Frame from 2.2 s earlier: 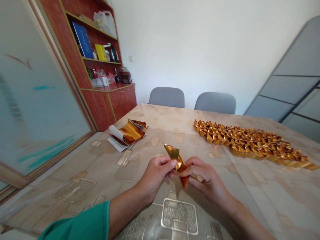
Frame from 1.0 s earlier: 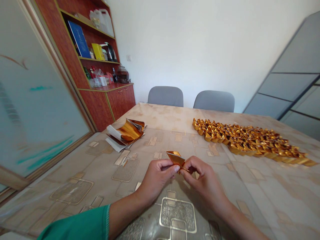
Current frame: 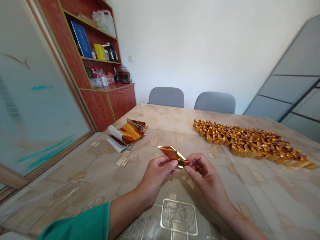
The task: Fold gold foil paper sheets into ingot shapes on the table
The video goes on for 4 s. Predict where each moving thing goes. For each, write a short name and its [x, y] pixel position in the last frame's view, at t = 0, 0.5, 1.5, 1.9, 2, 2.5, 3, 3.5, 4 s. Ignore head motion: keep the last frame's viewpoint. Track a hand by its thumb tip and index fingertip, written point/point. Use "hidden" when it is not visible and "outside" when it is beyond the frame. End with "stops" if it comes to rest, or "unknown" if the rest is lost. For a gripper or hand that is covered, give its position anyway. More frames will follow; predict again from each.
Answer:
right hand: [186, 166]/[187, 166] [185, 167]/[188, 172] [184, 169]/[186, 168] [184, 169]/[187, 173] [184, 170]/[187, 174] [186, 166]/[187, 173] [179, 171]/[185, 176] [181, 170]/[185, 177] [182, 168]/[187, 178]

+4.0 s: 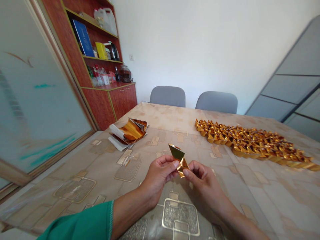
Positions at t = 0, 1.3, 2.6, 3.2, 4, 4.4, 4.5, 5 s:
folded gold foil paper ingot: [181, 161] [181, 162] [186, 174] [187, 180] [184, 172] [182, 172] [181, 172] [180, 169]
left hand: [181, 162]/[177, 162] [181, 163]/[172, 164] [185, 167]/[181, 172] [187, 173]/[183, 176] [182, 165]/[177, 166] [182, 167]/[176, 168] [182, 166]/[175, 166] [181, 163]/[174, 166]
right hand: [184, 168]/[188, 178] [178, 175]/[177, 177] [187, 163]/[187, 169] [189, 163]/[188, 170] [193, 166]/[187, 152] [184, 183]/[174, 180] [185, 182]/[175, 177] [185, 182]/[179, 179]

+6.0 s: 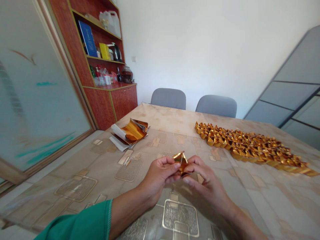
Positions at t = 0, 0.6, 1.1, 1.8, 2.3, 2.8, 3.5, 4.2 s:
left hand: [184, 164]/[175, 167] [185, 166]/[178, 168] [182, 162]/[176, 164] [184, 165]/[179, 166] [185, 165]/[180, 168] [184, 164]/[179, 165] [180, 161]/[177, 164] [183, 167]/[182, 169]
right hand: [185, 178]/[182, 180] [189, 168]/[190, 173] [186, 174]/[184, 178] [188, 168]/[191, 175] [188, 169]/[188, 176] [187, 169]/[187, 174] [182, 180]/[178, 183] [186, 168]/[190, 175]

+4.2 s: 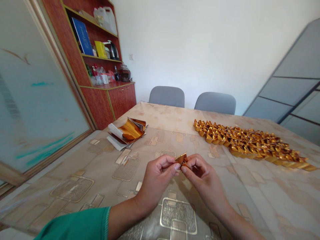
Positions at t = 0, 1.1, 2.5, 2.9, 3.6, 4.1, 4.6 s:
left hand: [181, 165]/[180, 167] [182, 165]/[180, 169] [178, 159]/[175, 163] [179, 160]/[176, 164] [180, 162]/[177, 161] [180, 166]/[173, 157] [180, 162]/[182, 167]
right hand: [183, 166]/[188, 173] [179, 170]/[188, 166] [185, 163]/[185, 170] [182, 166]/[184, 170] [180, 169]/[184, 173] [188, 166]/[184, 162] [185, 165]/[187, 169]

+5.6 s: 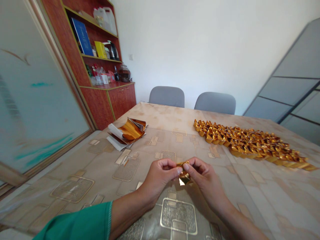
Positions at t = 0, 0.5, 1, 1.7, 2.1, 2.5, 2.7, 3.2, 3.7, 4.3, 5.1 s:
folded gold foil paper ingot: [184, 174] [185, 177] [187, 174] [182, 163] [182, 163] [180, 164] [180, 165] [182, 165] [180, 169] [181, 171] [182, 174]
left hand: [184, 169]/[178, 171] [184, 167]/[181, 169] [185, 167]/[183, 165] [178, 167]/[181, 167] [175, 165]/[177, 168] [177, 165]/[179, 165] [180, 166]/[182, 167] [179, 165]/[180, 166] [180, 169]/[180, 168] [180, 171]/[175, 163] [183, 166]/[179, 165]
right hand: [183, 163]/[185, 172] [184, 163]/[186, 172] [189, 161]/[188, 170] [187, 164]/[185, 165] [185, 166]/[184, 167] [184, 167]/[184, 169] [183, 167]/[183, 169] [183, 167]/[183, 170] [184, 167]/[184, 170] [185, 168]/[188, 175] [185, 165]/[185, 167]

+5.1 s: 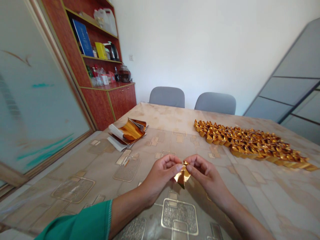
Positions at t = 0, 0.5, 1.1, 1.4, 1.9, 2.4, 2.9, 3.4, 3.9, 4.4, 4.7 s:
folded gold foil paper ingot: [182, 175] [182, 165] [182, 169] [180, 170] [184, 163] [186, 170] [188, 177] [189, 182] [186, 179] [182, 181] [183, 178]
left hand: [184, 166]/[180, 165] [180, 163]/[178, 158] [182, 166]/[180, 166] [179, 161]/[176, 166] [181, 162]/[177, 165] [184, 168]/[182, 167] [185, 173]/[188, 175] [184, 176]/[186, 177] [185, 174]/[183, 166] [186, 170]/[182, 169] [188, 174]/[183, 169]
right hand: [186, 165]/[185, 167] [184, 169]/[184, 174] [182, 176]/[186, 183] [181, 174]/[184, 179] [185, 168]/[187, 174] [192, 164]/[181, 171] [190, 173]/[187, 179] [193, 172]/[187, 177] [190, 170]/[189, 177] [187, 172]/[188, 182] [187, 171]/[190, 180]

